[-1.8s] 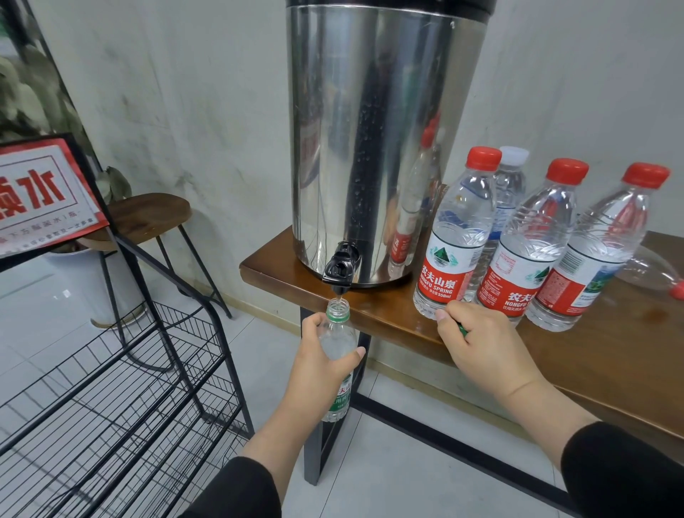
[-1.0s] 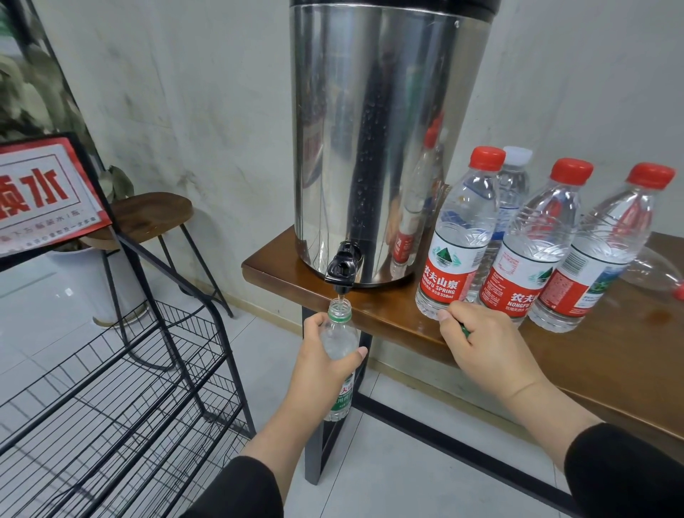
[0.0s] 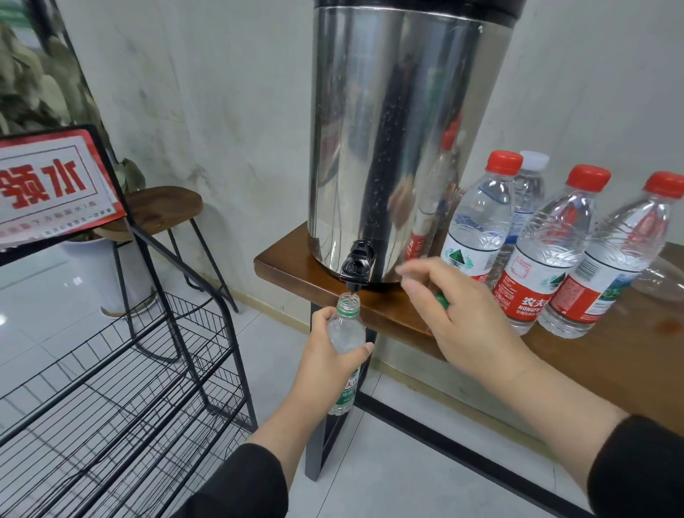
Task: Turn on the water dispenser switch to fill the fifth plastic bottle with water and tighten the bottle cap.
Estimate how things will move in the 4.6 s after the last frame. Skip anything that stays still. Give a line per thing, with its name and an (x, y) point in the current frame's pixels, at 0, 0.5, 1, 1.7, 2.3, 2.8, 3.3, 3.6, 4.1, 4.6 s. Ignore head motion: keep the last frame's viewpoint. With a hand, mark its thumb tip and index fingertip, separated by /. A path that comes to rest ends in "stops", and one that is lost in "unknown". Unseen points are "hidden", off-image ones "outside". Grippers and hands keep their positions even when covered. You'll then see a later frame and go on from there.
green-label plastic bottle: (345, 355) (347, 356) (347, 358) (349, 357) (348, 356) (347, 355) (348, 354) (347, 353) (342, 369) (330, 492)
green bottle cap: (441, 300) (390, 266) hidden hidden (382, 277) (379, 277) (379, 276) (400, 276) (440, 275) (336, 385)
black dispenser tap lever: (357, 264) (355, 266) (356, 266) (356, 268) (358, 270) (356, 270) (354, 266) (359, 232) stops
left hand: (373, 343)/(340, 308) (374, 344)/(343, 310) (375, 344)/(345, 312) (377, 344)/(346, 312) (376, 344)/(346, 313) (374, 342)/(345, 311) (375, 344)/(345, 312) (374, 345)/(344, 310) (374, 365)/(342, 321) (392, 487)/(342, 382)
right hand: (409, 280)/(395, 274) (358, 264)/(339, 252) (351, 276)/(336, 255) (349, 265)/(340, 262) (346, 288)/(336, 253) (348, 286)/(343, 263) (345, 278)/(352, 274) (360, 219)/(374, 247) (408, 268)/(403, 272) (285, 429)/(284, 350)

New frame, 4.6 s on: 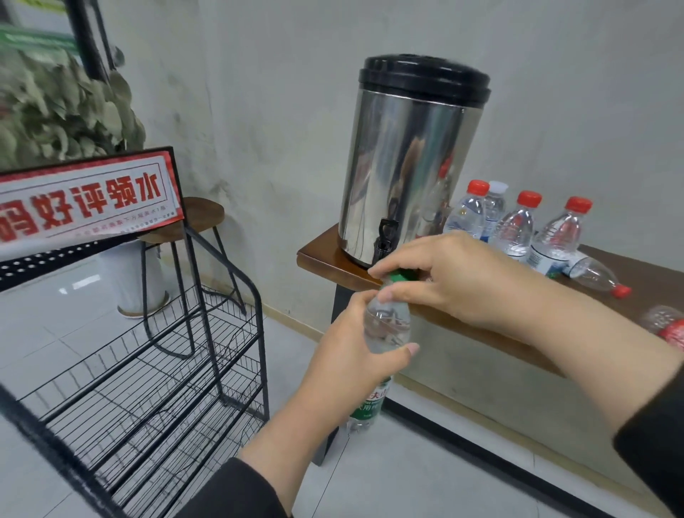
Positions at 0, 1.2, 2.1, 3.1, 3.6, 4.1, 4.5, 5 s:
green-label plastic bottle: (382, 352) (469, 445) (521, 418) (589, 285) (584, 280) stops
green bottle cap: (394, 281) (558, 363) (626, 340) (634, 224) stops
red-label plastic bottle: (665, 324) (665, 324) (665, 324) (665, 324) (665, 324) (665, 324) outside outside
left hand: (415, 346)/(387, 299) (544, 438)/(525, 369) (627, 427)/(554, 344) (569, 310)/(559, 276) (574, 321)/(569, 287) (656, 333)/(642, 320) (673, 351)/(661, 337) outside
right hand: (376, 294)/(366, 271) (516, 338)/(528, 337) (555, 327)/(586, 342) (599, 227)/(619, 229) (596, 227)/(610, 226) outside outside outside

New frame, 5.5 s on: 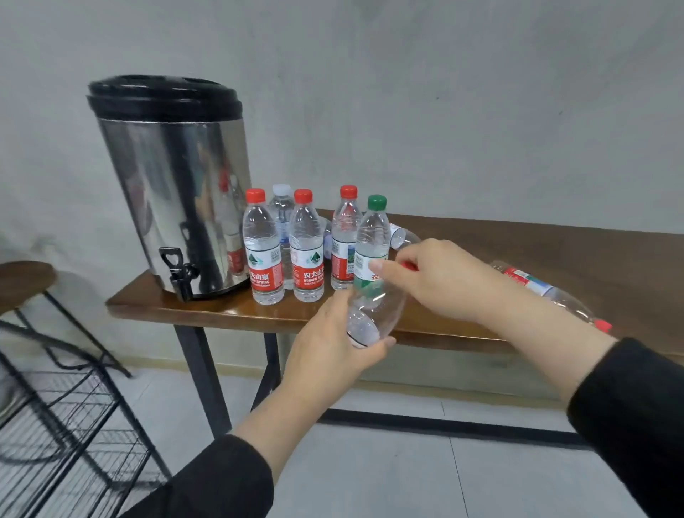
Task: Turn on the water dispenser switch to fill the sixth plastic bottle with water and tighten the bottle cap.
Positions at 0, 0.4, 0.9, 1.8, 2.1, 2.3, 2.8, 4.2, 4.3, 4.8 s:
red-label plastic bottle: (373, 315) (281, 347) (230, 389) (183, 370) (188, 361) (193, 357) (194, 359) stops
red bottle cap: hidden (305, 276) (257, 291) (196, 252) (200, 256) (219, 268) (263, 295) (295, 308) stops
black dispenser tap lever: (172, 257) (172, 257) (172, 257) (163, 256) (164, 258) (166, 273) (173, 283) stops
left hand: (393, 337)/(363, 287) (305, 344)/(275, 309) (249, 375)/(239, 339) (193, 353)/(173, 337) (198, 344)/(176, 327) (200, 343)/(180, 326) (204, 346)/(182, 330) (209, 353)/(185, 334) stops
right hand: (369, 259)/(413, 289) (324, 245)/(343, 259) (198, 296)/(235, 319) (149, 268)/(175, 264) (155, 261)/(176, 266) (162, 275)/(166, 270) (219, 295)/(228, 305) (261, 305)/(278, 314) stops

